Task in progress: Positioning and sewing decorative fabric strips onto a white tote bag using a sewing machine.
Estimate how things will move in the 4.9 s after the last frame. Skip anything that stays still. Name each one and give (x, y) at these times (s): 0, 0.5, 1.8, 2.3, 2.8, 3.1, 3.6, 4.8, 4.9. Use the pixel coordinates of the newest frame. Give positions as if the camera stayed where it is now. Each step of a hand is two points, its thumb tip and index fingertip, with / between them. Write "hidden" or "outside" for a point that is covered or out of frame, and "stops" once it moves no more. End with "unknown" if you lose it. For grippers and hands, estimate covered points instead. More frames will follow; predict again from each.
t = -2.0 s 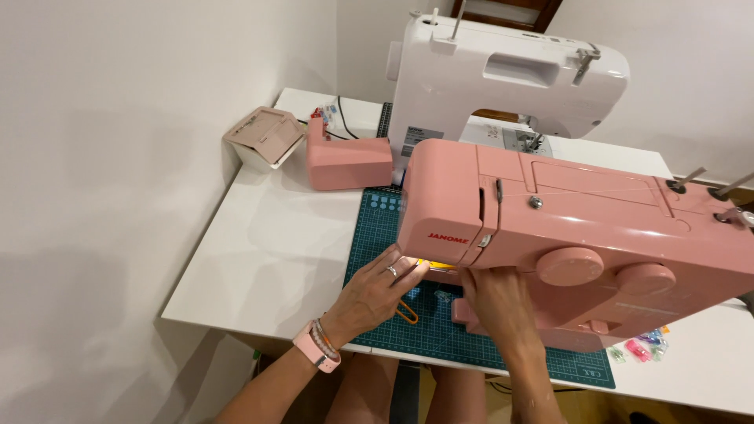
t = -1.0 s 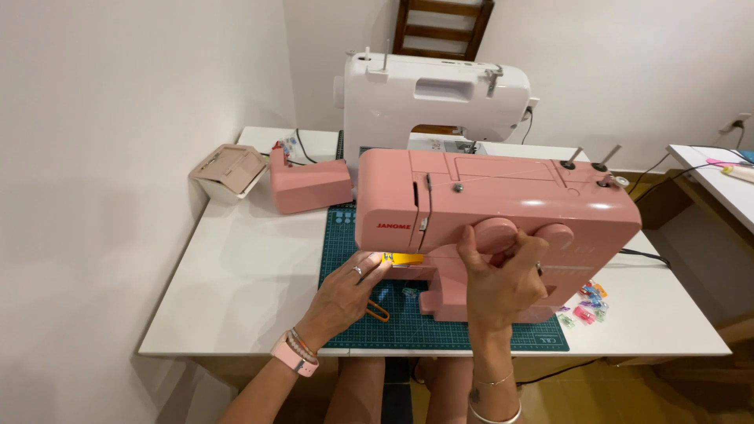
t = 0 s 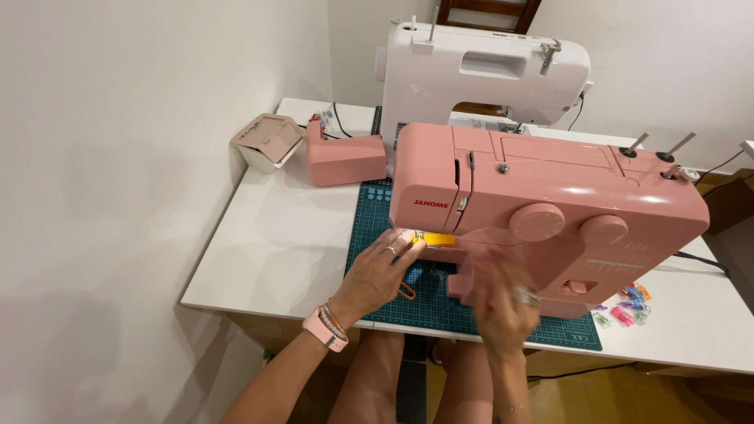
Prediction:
right hand: (489, 274)/(486, 258) (575, 298)/(577, 281) (575, 305)/(575, 283) (434, 260)/(438, 240) (434, 256)/(437, 237) (433, 256)/(438, 238) (716, 213)/(686, 206) (464, 227)/(468, 209) (469, 214)/(473, 205)

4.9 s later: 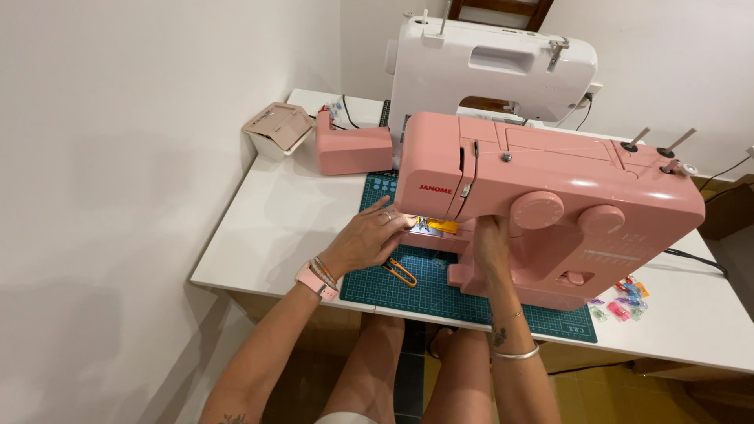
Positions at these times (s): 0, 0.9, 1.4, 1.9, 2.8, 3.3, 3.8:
yellow-orange fabric strip: (439, 225) (427, 237) stops
left hand: (409, 236)/(413, 227) (418, 247)/(427, 229) stops
right hand: (471, 202)/(475, 194) (527, 238)/(534, 241) (465, 210)/(472, 221) (465, 216)/(464, 233) (505, 228)/(532, 235) (505, 210)/(557, 198) (466, 227)/(469, 237)

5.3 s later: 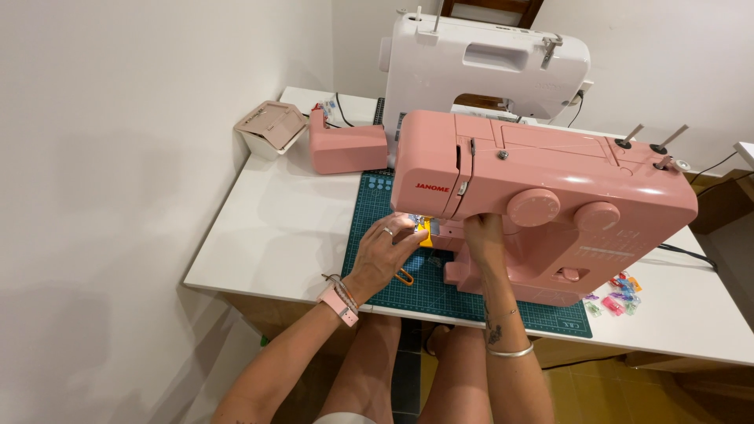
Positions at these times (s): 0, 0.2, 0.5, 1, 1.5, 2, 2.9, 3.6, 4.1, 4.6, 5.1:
left hand: (420, 241)/(430, 230) (420, 240)/(429, 231) (420, 238)/(428, 231) (419, 236)/(425, 230) (403, 208)/(413, 191) (424, 182)/(432, 169) (364, 194)/(370, 183) (388, 204)/(389, 201) (420, 177)/(418, 179) (407, 228)/(403, 223) (417, 232)/(415, 233)
right hand: (457, 206)/(461, 221) (458, 207)/(460, 222) (460, 208)/(460, 223) (427, 245)/(421, 234) (422, 241)/(420, 239) (423, 239)/(422, 237) (427, 237)/(425, 239) (425, 239)/(422, 241) (428, 239)/(422, 240) (424, 237)/(417, 236) (425, 235)/(416, 231)

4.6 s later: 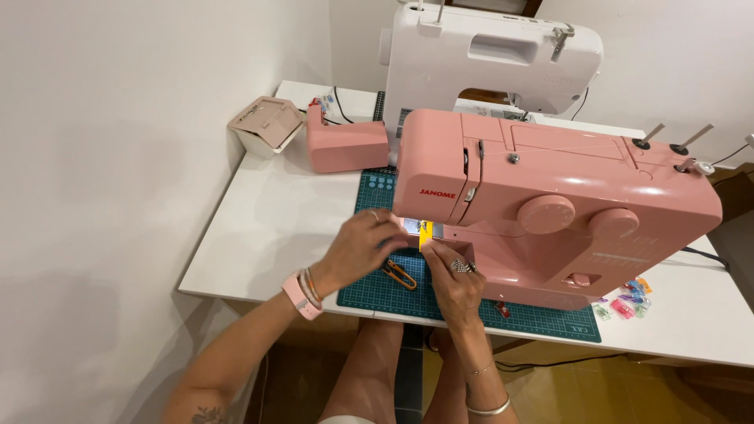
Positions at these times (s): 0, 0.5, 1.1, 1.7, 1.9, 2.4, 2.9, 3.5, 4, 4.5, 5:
left hand: (409, 238)/(405, 232) (420, 244)/(417, 245) (418, 245)/(418, 245) (417, 246)/(420, 243) (417, 246)/(419, 241) (416, 240)/(413, 238) (416, 241)/(413, 236) (417, 244)/(421, 233) (418, 245)/(421, 233) (428, 252)/(429, 226) (429, 253)/(429, 227)
right hand: (427, 249)/(420, 248) (428, 247)/(418, 243) (428, 248)/(416, 244) (427, 244)/(429, 239) (425, 240)/(429, 236) (425, 234)/(430, 232) (428, 237)/(429, 232) (429, 234)/(429, 234) (430, 236)/(427, 230) (574, 291)/(577, 281) (570, 294)/(574, 277)

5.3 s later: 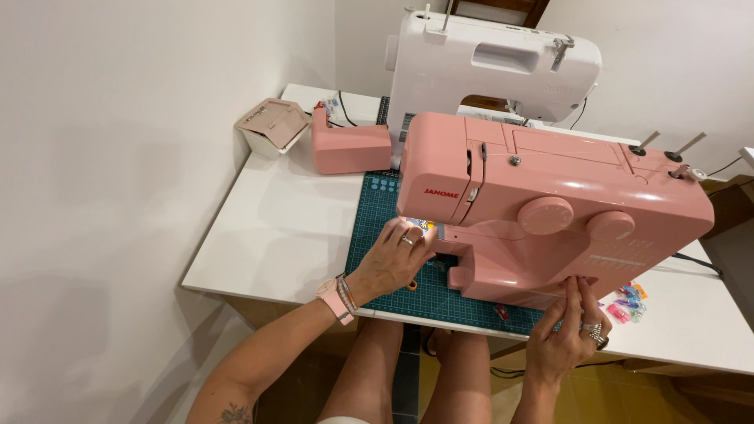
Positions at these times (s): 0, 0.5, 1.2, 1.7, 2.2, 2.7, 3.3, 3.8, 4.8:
yellow-orange fabric strip: (429, 224) (430, 224) (430, 226) (429, 225) (429, 224) (355, 196) (350, 210) (349, 211) (421, 255)
orange thread snips: (411, 284) (411, 284) (411, 284) (411, 284) (411, 284) (388, 273) (382, 236) (376, 235) (398, 291)
left hand: (436, 255)/(434, 230) (434, 257)/(435, 230) (413, 199)/(410, 209) (423, 205)/(425, 193) (420, 200)/(422, 192) (346, 190)/(338, 181) (349, 210)/(331, 189) (346, 211)/(331, 191) (365, 238)/(360, 232)
right hand: (571, 298)/(573, 280) (572, 299)/(572, 282) (694, 187)/(670, 196) (550, 260)/(533, 254) (476, 220)/(479, 193) (402, 286)/(394, 262) (381, 232)/(394, 221) (378, 234)/(389, 224) (430, 252)/(426, 247)

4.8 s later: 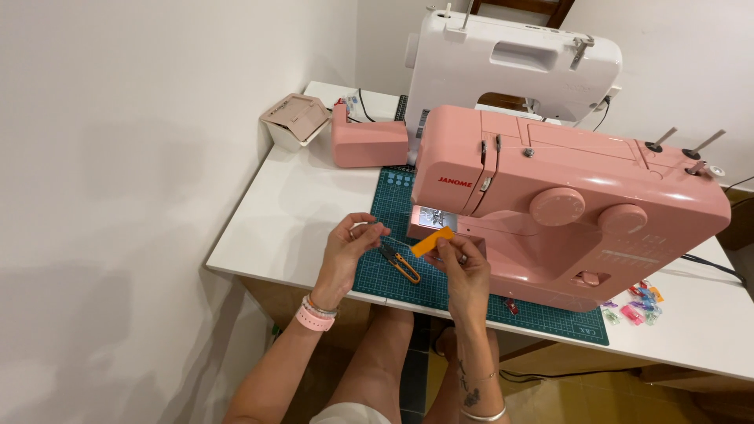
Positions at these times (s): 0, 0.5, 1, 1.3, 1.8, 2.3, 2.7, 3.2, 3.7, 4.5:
yellow-orange fabric strip: (432, 241) (437, 241) (440, 235) (440, 234) (439, 233) (438, 233) (440, 234) (440, 234) (441, 234) (440, 228)
left hand: (379, 223)/(375, 218) (423, 238)/(431, 236) (437, 237)/(439, 234) (435, 236)/(439, 232) (433, 236)/(440, 230) (431, 239)/(439, 231) (429, 248)/(439, 233) (428, 247)/(439, 232) (428, 249)/(439, 233) (432, 231)/(441, 222)
right hand: (441, 239)/(438, 235) (439, 237)/(444, 236) (441, 231)/(448, 230) (483, 203)/(483, 210) (478, 203)/(474, 222) (479, 214)/(481, 226) (596, 280)/(594, 272) (583, 287)/(592, 273) (587, 288)/(584, 274) (440, 247)/(435, 237)

